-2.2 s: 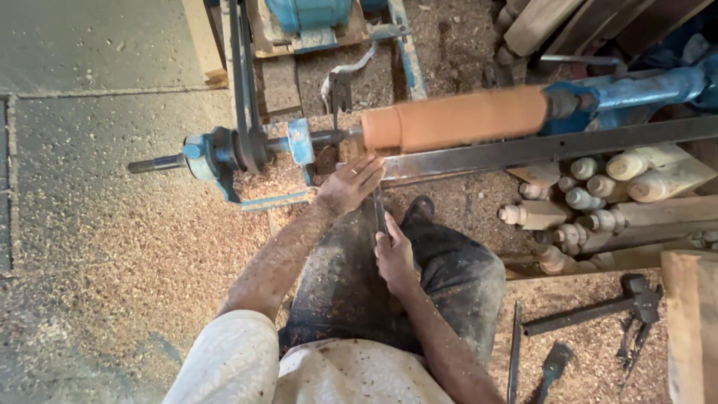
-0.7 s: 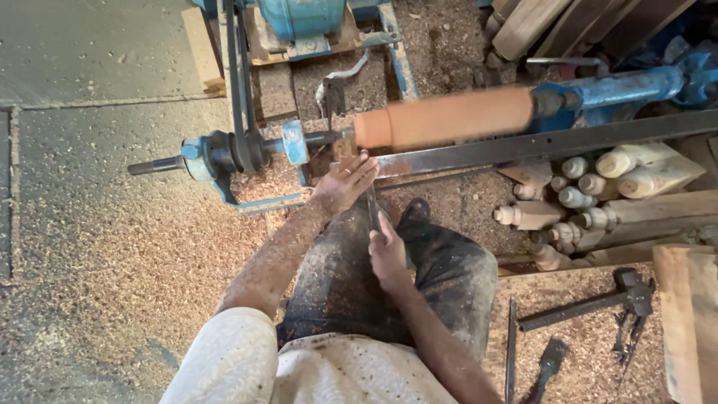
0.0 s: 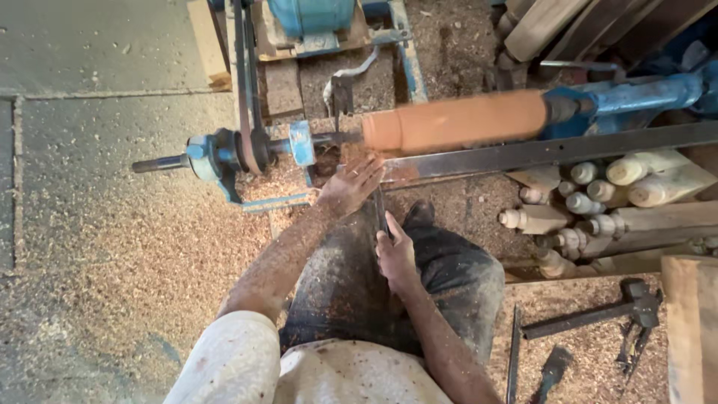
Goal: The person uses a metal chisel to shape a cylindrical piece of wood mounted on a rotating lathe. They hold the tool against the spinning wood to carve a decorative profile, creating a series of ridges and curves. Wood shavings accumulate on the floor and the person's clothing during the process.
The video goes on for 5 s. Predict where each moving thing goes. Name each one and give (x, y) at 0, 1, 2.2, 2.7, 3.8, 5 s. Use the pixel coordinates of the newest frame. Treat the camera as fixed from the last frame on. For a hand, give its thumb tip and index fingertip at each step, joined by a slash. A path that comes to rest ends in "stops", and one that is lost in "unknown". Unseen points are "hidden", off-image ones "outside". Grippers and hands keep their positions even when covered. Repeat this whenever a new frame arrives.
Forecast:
wide flat chisel with wooden handle: (547, 382) (547, 382) (534, 345) (437, 248) (356, 196) (354, 201)
left hand: (368, 188)/(381, 168) (369, 184)/(380, 164) (415, 221)/(413, 198) (368, 206)/(364, 181) (351, 163)/(345, 164) (351, 158)/(348, 167)
right hand: (378, 233)/(384, 213) (386, 230)/(390, 208) (504, 349)/(508, 346) (422, 267)/(425, 251) (347, 240)/(366, 220) (345, 239)/(364, 215)

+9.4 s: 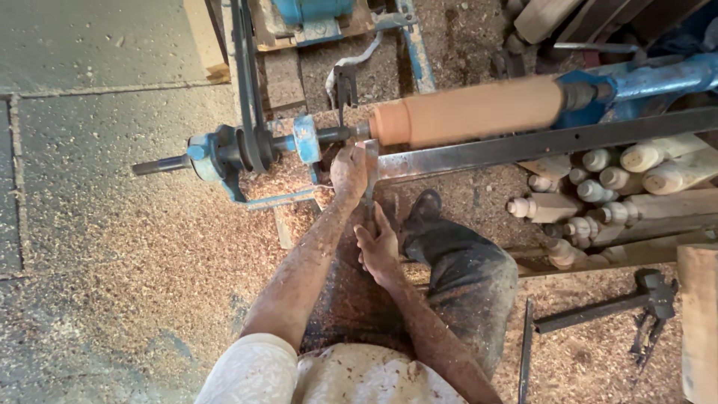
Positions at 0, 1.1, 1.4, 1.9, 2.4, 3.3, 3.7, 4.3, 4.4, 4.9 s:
dark narrow turning gouge: hidden hidden hidden hidden (477, 317) (436, 235) (408, 230) (413, 227) stops
wide flat chisel with wooden handle: (369, 198) (371, 200) (427, 187) (573, 338) (604, 377) stops
left hand: (362, 144)/(360, 150) (360, 146)/(362, 147) (365, 186)/(346, 165) (417, 247)/(412, 209) (350, 219)/(343, 217) (387, 219)/(392, 201) (397, 205)/(415, 191) (398, 205)/(416, 193) (399, 203)/(416, 192) (400, 198)/(414, 192)
right hand: (356, 229)/(375, 203) (360, 232)/(377, 205) (433, 220)/(442, 193) (545, 355)/(557, 355) (467, 357)/(474, 349) (448, 278)/(442, 275) (405, 257)/(409, 239) (415, 260)/(419, 234) (417, 259)/(420, 233) (420, 257)/(423, 230)

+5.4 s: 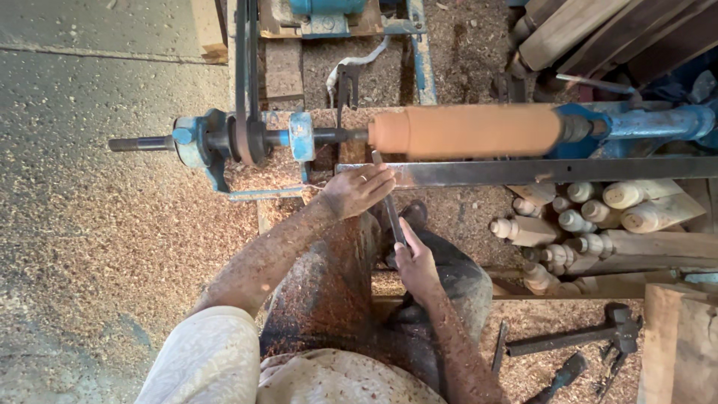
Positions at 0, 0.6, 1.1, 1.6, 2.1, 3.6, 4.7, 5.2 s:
dark narrow turning gouge: (394, 219) (397, 214) (394, 213) (394, 213) (426, 224) (396, 213) (407, 212) (393, 214)
left hand: (381, 191)/(390, 180) (381, 186)/(389, 176) (379, 187)/(386, 176) (377, 188)/(388, 175) (426, 240)/(425, 241) (384, 190)/(403, 175) (383, 190)/(402, 174) (382, 188)/(395, 175)
right hand: (396, 248)/(400, 220) (399, 242)/(401, 215) (397, 241)/(399, 213) (397, 236)/(400, 207) (416, 257)/(421, 242) (396, 240)/(400, 215) (412, 239)/(410, 216) (397, 242)/(397, 219)

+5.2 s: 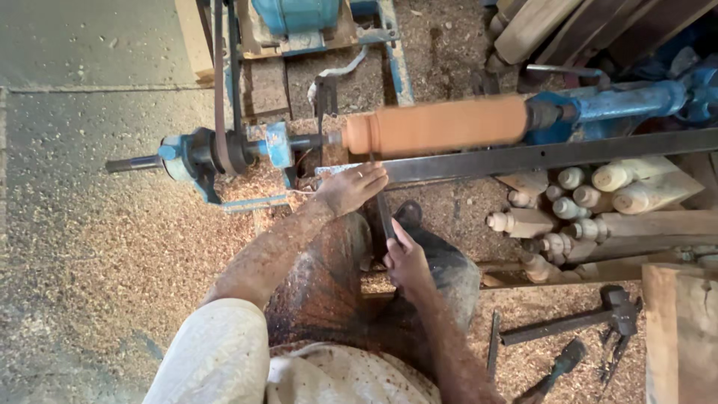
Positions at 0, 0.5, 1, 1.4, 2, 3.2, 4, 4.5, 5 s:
right hand: (390, 243)/(390, 220) (390, 242)/(389, 221) (378, 236)/(378, 215) (391, 239)/(390, 217) (376, 244)/(381, 224) (380, 241)/(384, 219) (380, 242)/(385, 220) (374, 245)/(381, 223) (375, 247)/(380, 227)

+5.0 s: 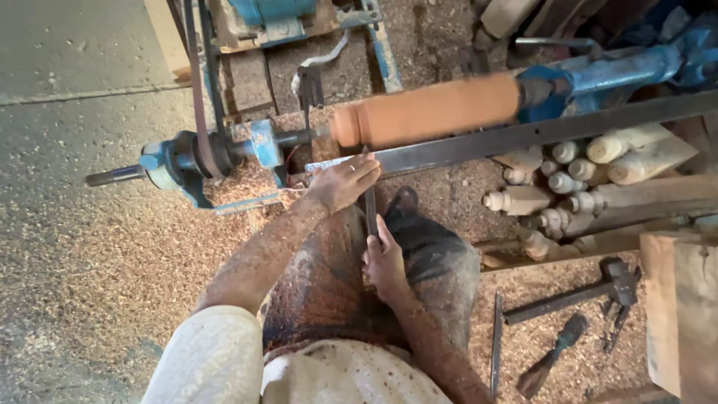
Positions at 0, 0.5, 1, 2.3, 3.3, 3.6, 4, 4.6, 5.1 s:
slim grey steel chisel: (496, 345) (496, 345) (496, 345) (496, 345) (496, 345) (496, 326) (400, 203) (356, 166) (355, 164)
left hand: (364, 187)/(378, 169) (365, 187)/(378, 170) (364, 182)/(377, 166) (360, 181)/(376, 163) (266, 213)/(267, 193) (345, 185)/(321, 149) (364, 193)/(363, 175) (356, 184)/(362, 164) (355, 177)/(361, 157)
right hand: (372, 240)/(376, 219) (373, 237)/(377, 215) (375, 229)/(378, 206) (378, 231)/(380, 207) (480, 334)/(483, 332) (485, 344)/(482, 351) (403, 286)/(396, 278) (353, 215)/(351, 204) (350, 211)/(360, 193)

